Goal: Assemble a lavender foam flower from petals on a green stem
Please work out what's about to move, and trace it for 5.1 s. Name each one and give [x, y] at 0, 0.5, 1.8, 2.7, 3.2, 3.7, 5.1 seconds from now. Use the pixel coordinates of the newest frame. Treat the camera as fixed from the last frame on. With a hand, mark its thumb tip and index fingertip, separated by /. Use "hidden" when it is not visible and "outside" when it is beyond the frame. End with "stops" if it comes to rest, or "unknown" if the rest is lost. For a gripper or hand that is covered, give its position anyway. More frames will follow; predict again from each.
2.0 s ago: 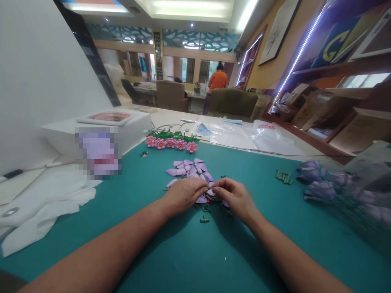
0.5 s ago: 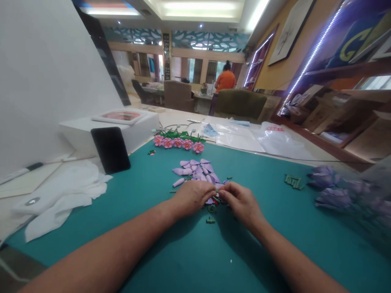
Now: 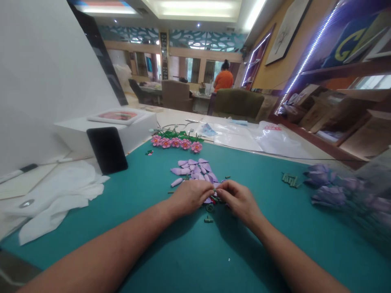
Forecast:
green flower stem: [171, 193] [171, 194] hidden hidden hidden hidden [218, 183]
left hand: [213, 192]/[211, 196] [213, 192]/[212, 197] [212, 188]/[218, 184] [208, 191]/[214, 185] [207, 192]/[214, 186] [213, 189]/[210, 197] [214, 188]/[206, 197]
right hand: [217, 190]/[216, 194] [217, 190]/[217, 194] [253, 192]/[244, 192] [252, 199]/[247, 199] [248, 191]/[237, 187] [226, 187]/[225, 183] [229, 178]/[232, 180]

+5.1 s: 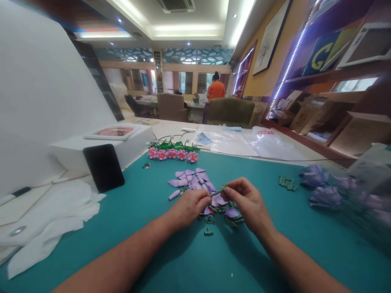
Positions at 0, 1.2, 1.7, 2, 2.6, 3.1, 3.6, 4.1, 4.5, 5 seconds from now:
green flower stem: [215, 193] [215, 192] [210, 192] [206, 187] [164, 207] [165, 200] [163, 205] [163, 203] [164, 209] [163, 213]
left hand: [211, 199]/[205, 208] [211, 198]/[205, 207] [208, 194]/[204, 204] [204, 191]/[206, 196] [205, 197]/[211, 197] [203, 197]/[205, 201] [201, 197]/[207, 196] [207, 196]/[207, 200] [210, 199]/[208, 205] [211, 201]/[209, 207]
right hand: [224, 188]/[228, 189] [223, 188]/[225, 188] [220, 190]/[217, 188] [216, 206]/[215, 208] [214, 209]/[216, 214] [220, 213]/[219, 217] [221, 213]/[217, 217] [214, 197]/[215, 196] [215, 195]/[216, 196] [215, 197]/[216, 200]

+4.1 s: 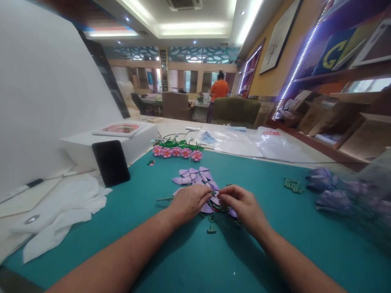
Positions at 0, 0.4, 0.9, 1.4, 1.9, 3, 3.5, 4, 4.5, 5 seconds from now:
green flower stem: [167, 199] [168, 205] [167, 208] [167, 210] [167, 207] [207, 191] [204, 182] [200, 180] [197, 179] [191, 174]
left hand: [211, 195]/[211, 199] [214, 197]/[212, 204] [215, 200]/[213, 206] [216, 200]/[215, 206] [216, 198]/[214, 204] [209, 198]/[216, 187] [203, 191]/[209, 180] [199, 187]/[206, 177] [197, 185]/[204, 175] [191, 181]/[197, 169]
right hand: [218, 195]/[219, 195] [219, 193]/[220, 195] [219, 196]/[220, 198] [219, 197]/[218, 199] [219, 192]/[221, 200] [239, 186]/[234, 184] [243, 189]/[236, 189] [230, 201]/[221, 203] [230, 206]/[224, 208] [226, 203]/[220, 205]

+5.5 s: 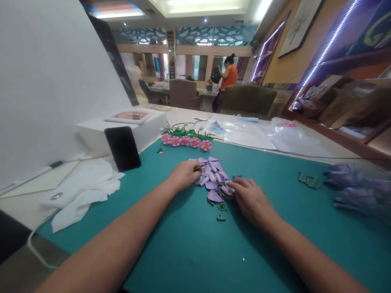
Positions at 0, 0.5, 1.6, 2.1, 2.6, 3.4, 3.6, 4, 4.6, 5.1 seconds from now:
green flower stem: [200, 166] [167, 182] [177, 185] [178, 185] [174, 184] [174, 184] [171, 184] [170, 187] [172, 189] [174, 187]
left hand: [201, 172]/[202, 174] [205, 185]/[202, 188] [215, 192]/[225, 187] [215, 194]/[223, 195] [210, 189]/[218, 188] [212, 188]/[217, 188] [212, 187]/[215, 187] [220, 190]/[211, 187] [221, 188]/[217, 192] [223, 187]/[219, 191]
right hand: [235, 191]/[224, 187] [243, 193]/[234, 190] [255, 187]/[239, 185] [261, 192]/[252, 195] [244, 192]/[236, 191] [243, 199]/[238, 201] [239, 198]/[236, 200] [234, 201]/[233, 204] [234, 184]/[230, 183] [234, 184]/[230, 183]

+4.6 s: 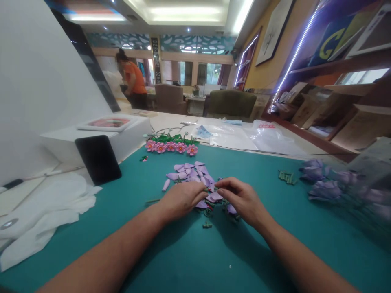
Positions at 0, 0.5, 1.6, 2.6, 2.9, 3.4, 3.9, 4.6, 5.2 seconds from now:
green flower stem: [155, 201] [156, 199] [157, 199] [158, 204] [156, 201] [146, 209] [153, 202] [153, 199] [154, 199]
left hand: [206, 194]/[203, 198] [208, 193]/[204, 198] [209, 193]/[201, 200] [209, 195]/[205, 200] [209, 195]/[209, 196] [207, 193]/[207, 195] [207, 193]/[210, 192] [206, 190]/[206, 194] [208, 194]/[206, 199]
right hand: [218, 190]/[215, 188] [217, 189]/[214, 188] [220, 191]/[216, 193] [216, 193]/[213, 191] [216, 192]/[214, 192] [228, 182]/[224, 183] [235, 180]/[232, 181] [228, 193]/[226, 192] [233, 190]/[232, 195]

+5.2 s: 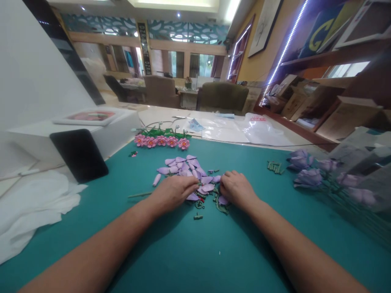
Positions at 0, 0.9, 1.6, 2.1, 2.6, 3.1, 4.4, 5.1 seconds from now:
left hand: [198, 186]/[197, 192] [198, 187]/[198, 191] [199, 187]/[197, 193] [198, 188]/[198, 193] [199, 187]/[200, 191] [197, 188]/[198, 191] [189, 182]/[195, 179] [190, 183]/[196, 181]
right hand: [223, 182]/[223, 187] [203, 184]/[207, 183] [202, 184]/[206, 186] [201, 184]/[206, 186] [202, 185]/[204, 185] [205, 183]/[207, 186] [215, 185]/[208, 187] [204, 197]/[200, 198]

